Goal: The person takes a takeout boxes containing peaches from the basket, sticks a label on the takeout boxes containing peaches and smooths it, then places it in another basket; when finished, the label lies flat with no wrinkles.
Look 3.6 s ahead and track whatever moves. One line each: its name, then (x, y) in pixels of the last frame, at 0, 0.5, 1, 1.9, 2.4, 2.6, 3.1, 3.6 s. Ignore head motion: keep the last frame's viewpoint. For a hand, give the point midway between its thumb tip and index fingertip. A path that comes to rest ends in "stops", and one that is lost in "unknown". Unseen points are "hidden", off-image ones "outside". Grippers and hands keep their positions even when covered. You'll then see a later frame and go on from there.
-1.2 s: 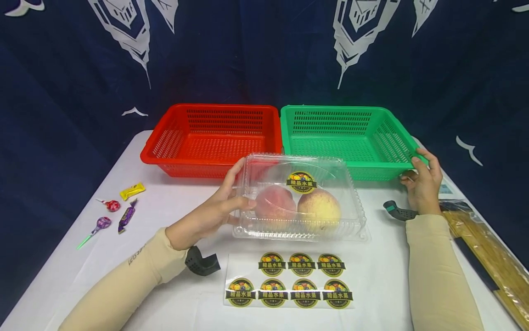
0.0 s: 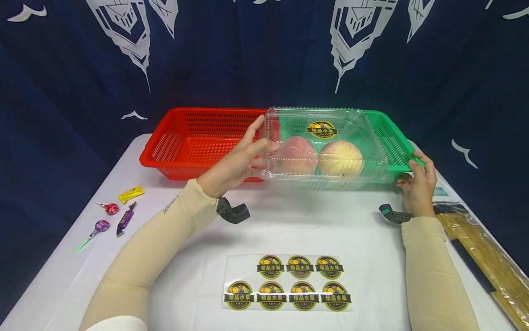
clear plastic box of two peaches: (322, 147) (330, 138) (339, 133) (338, 138) (338, 143) (337, 143) (342, 144) (341, 146)
left hand: (275, 129) (288, 123) (300, 117) (310, 123) (312, 127) (311, 128) (314, 127) (316, 123)

